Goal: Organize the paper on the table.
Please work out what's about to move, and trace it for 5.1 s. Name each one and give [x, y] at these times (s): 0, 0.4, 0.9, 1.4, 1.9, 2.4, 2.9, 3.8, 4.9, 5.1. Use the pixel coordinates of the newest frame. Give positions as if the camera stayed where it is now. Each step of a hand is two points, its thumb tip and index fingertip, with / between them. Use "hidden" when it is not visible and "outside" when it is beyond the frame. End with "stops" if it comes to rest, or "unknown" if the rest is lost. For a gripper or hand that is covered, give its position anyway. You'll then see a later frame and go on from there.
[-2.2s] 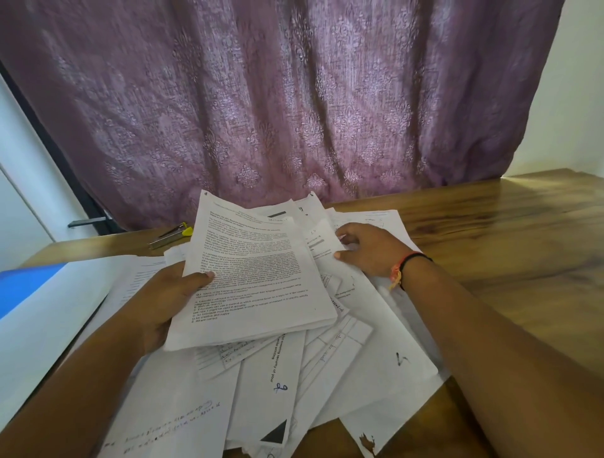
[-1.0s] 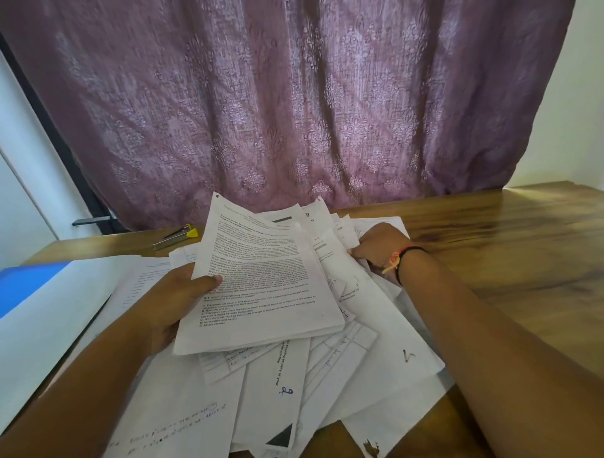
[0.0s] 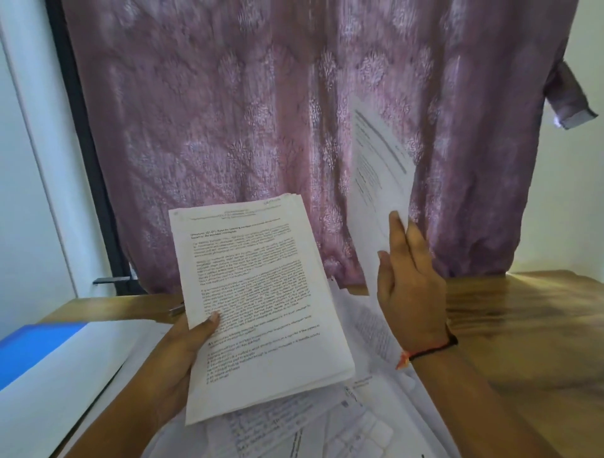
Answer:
stack of printed pages: [259, 297] [255, 290] [258, 295] [264, 304] [280, 334] [287, 358] [286, 353] [286, 355] [273, 309] [265, 299]
printed sheet with grey header bar: [377, 194] [341, 240] [354, 294] [351, 291] [360, 377] hidden hidden hidden hidden hidden
printed sheet with table: hidden hidden hidden hidden [390, 314] [390, 314] [378, 320] [376, 325] [357, 229] [372, 224]
left hand: [222, 314]/[229, 294] [221, 314]/[228, 290] [222, 315]/[229, 293] [222, 317]/[230, 297] [238, 333]/[245, 315] [254, 344]/[255, 329] [249, 345]/[252, 333] [249, 343]/[250, 331] [232, 319]/[235, 296] [222, 315]/[227, 292]
right hand: [387, 255]/[395, 217] [368, 256]/[371, 224] [382, 285]/[378, 277] [364, 271]/[357, 265] [340, 282]/[314, 294] [350, 326]/[367, 328] [367, 333]/[382, 325] [374, 328]/[397, 302] [404, 257]/[398, 232] [400, 255]/[399, 241]

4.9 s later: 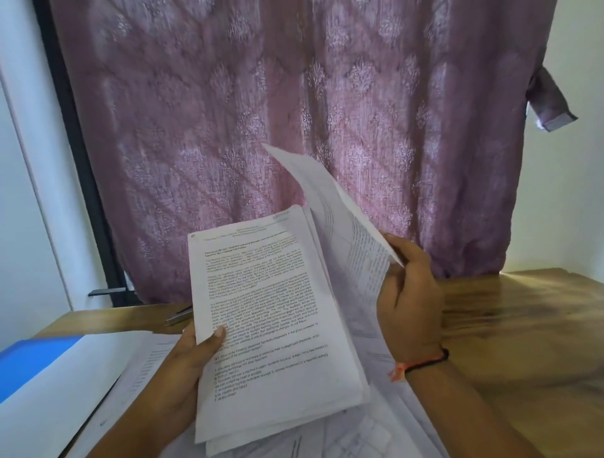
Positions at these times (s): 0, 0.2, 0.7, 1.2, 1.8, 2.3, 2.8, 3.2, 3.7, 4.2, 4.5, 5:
stack of printed pages: [269, 316] [261, 307] [263, 320] [281, 333] [264, 296] [262, 310] [277, 336] [278, 338] [278, 338] [270, 327] [269, 319] [253, 308]
printed sheet with table: [347, 236] [362, 231] [343, 290] [361, 405] hidden hidden hidden hidden hidden hidden hidden hidden
printed question sheet: hidden hidden hidden [398, 326] [398, 326] [398, 326] [398, 326] [372, 327] [377, 320] [375, 278] [352, 212] [343, 271]
left hand: [228, 329]/[231, 305] [218, 324]/[223, 301] [224, 330]/[227, 307] [238, 337]/[244, 322] [241, 329]/[243, 306] [243, 326]/[238, 310] [251, 343]/[248, 330] [249, 346]/[248, 332] [249, 345]/[248, 332] [241, 335]/[241, 322] [235, 328]/[238, 314] [226, 323]/[226, 306]
right hand: [396, 262]/[389, 237] [393, 260]/[391, 246] [362, 279]/[350, 277] [323, 292]/[304, 296] [319, 303]/[313, 282] [325, 305]/[320, 308] [357, 331]/[365, 323] [372, 332]/[394, 318] [393, 302]/[395, 303] [416, 271]/[408, 248] [392, 257]/[395, 222] [380, 284]/[373, 263]

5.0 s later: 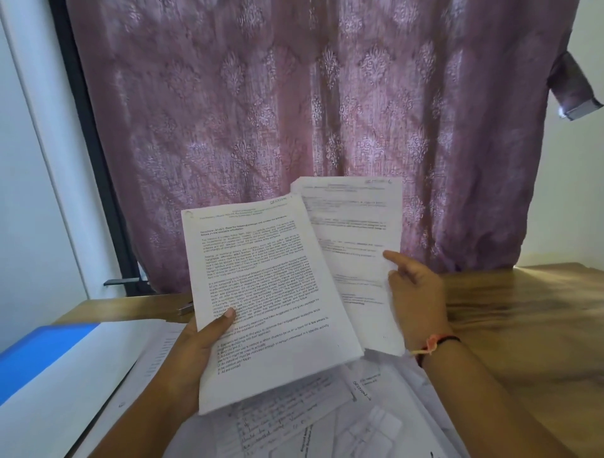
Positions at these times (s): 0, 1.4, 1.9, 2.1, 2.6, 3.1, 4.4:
stack of printed pages: [264, 297] [282, 281] [293, 321] [295, 326] [295, 331] [295, 325] [256, 278]
printed question sheet: [394, 325] [394, 325] [394, 325] [394, 325] [385, 311] [386, 322] [368, 275]
left hand: [239, 312]/[238, 296] [259, 317]/[258, 297] [267, 342]/[267, 321] [268, 342]/[267, 322] [268, 339]/[265, 322] [267, 339]/[268, 321] [232, 309]/[230, 285]
right hand: [392, 276]/[385, 254] [335, 298]/[335, 276] [345, 333]/[364, 344] [344, 351]/[364, 335] [372, 329]/[395, 322] [384, 330]/[387, 322] [392, 278]/[426, 240]

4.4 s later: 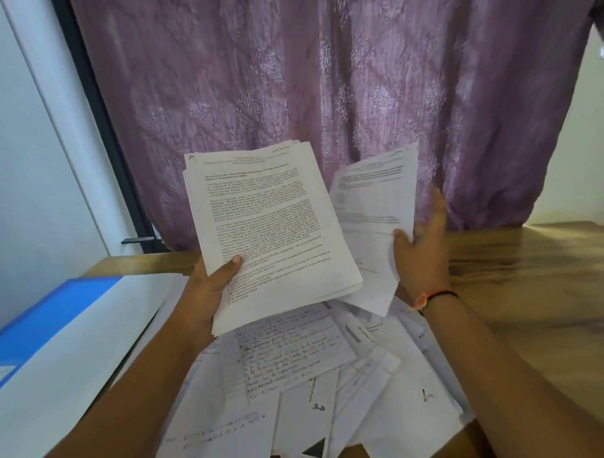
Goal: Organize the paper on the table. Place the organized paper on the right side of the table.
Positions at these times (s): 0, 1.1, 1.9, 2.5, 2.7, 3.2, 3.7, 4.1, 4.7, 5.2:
stack of printed pages: [266, 231] [299, 246] [295, 228] [298, 235] [297, 231] [388, 242] [542, 296] [547, 296] [550, 282] [550, 282]
printed question sheet: [376, 227] [360, 200] hidden hidden hidden hidden hidden hidden hidden hidden
handwritten lined sheet: [283, 349] [283, 349] [283, 349] [283, 349] [283, 349] [283, 349] [283, 349] [283, 349] [283, 349] [284, 328]
left hand: [245, 260]/[241, 238] [266, 253]/[258, 237] [274, 265]/[273, 253] [273, 272]/[277, 258] [263, 271]/[269, 255] [368, 278]/[384, 268] [534, 312]/[525, 303] [544, 312]/[533, 314] [433, 273]/[422, 241] [293, 297]/[276, 281]
right hand: [399, 232]/[435, 193] [361, 222]/[342, 217] [348, 242]/[345, 229] [347, 253]/[344, 237] [350, 250]/[346, 237] [458, 246]/[451, 245] outside outside [447, 263]/[455, 235] [328, 311]/[338, 283]

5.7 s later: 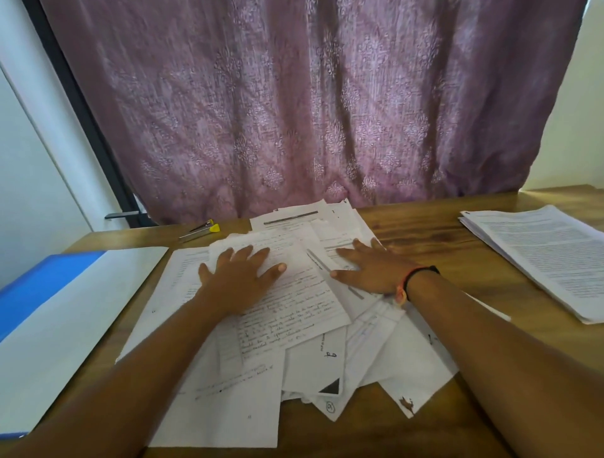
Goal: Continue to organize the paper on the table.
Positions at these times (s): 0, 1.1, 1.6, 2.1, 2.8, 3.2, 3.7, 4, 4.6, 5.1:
handwritten lined sheet: [278, 297] [262, 302] [266, 304] [269, 307] [260, 311] [279, 306] [273, 312] [254, 310] [249, 302] [251, 302]
left hand: [282, 264]/[264, 246] [254, 267]/[233, 253] [263, 265]/[245, 245] [270, 274]/[251, 254] [264, 279]/[240, 248] [242, 282]/[227, 268] [247, 277]/[233, 280] [221, 267]/[211, 275] [233, 258]/[224, 248] [274, 265]/[263, 244]
right hand: [331, 272]/[337, 247] [322, 282]/[324, 258] [313, 284]/[314, 256] [313, 295]/[320, 263] [306, 284]/[316, 250] [319, 298]/[323, 258] [313, 297]/[305, 270] [318, 277]/[323, 253] [311, 291]/[306, 264] [301, 287]/[291, 261]

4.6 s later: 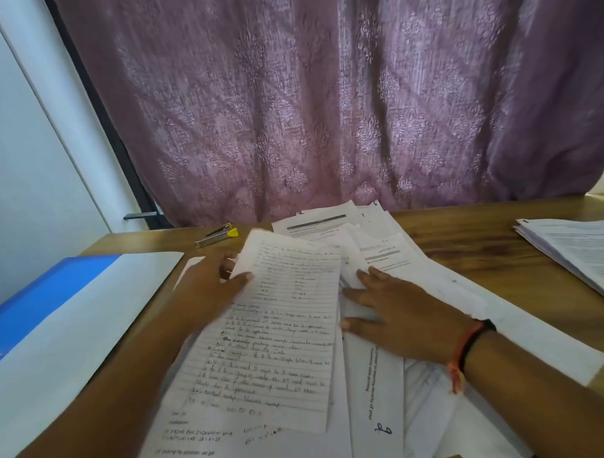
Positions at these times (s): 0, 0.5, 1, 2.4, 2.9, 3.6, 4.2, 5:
printed sheet with bold headings: [385, 255] [385, 255] [385, 255] [385, 255] [353, 256] [340, 248] [346, 249] [367, 228]
left hand: [252, 270]/[243, 258] [299, 282]/[286, 255] [286, 287]/[277, 266] [287, 289]/[280, 265] [287, 288]/[278, 264] [287, 283]/[278, 259] [296, 290]/[279, 261] [295, 283]/[276, 252]
right hand: [346, 322]/[335, 281] [330, 311]/[318, 278] [337, 294]/[335, 266] [352, 296]/[364, 286] [360, 268]/[361, 255] [340, 260]/[345, 236] [354, 251]/[362, 250] [415, 205]/[417, 203]

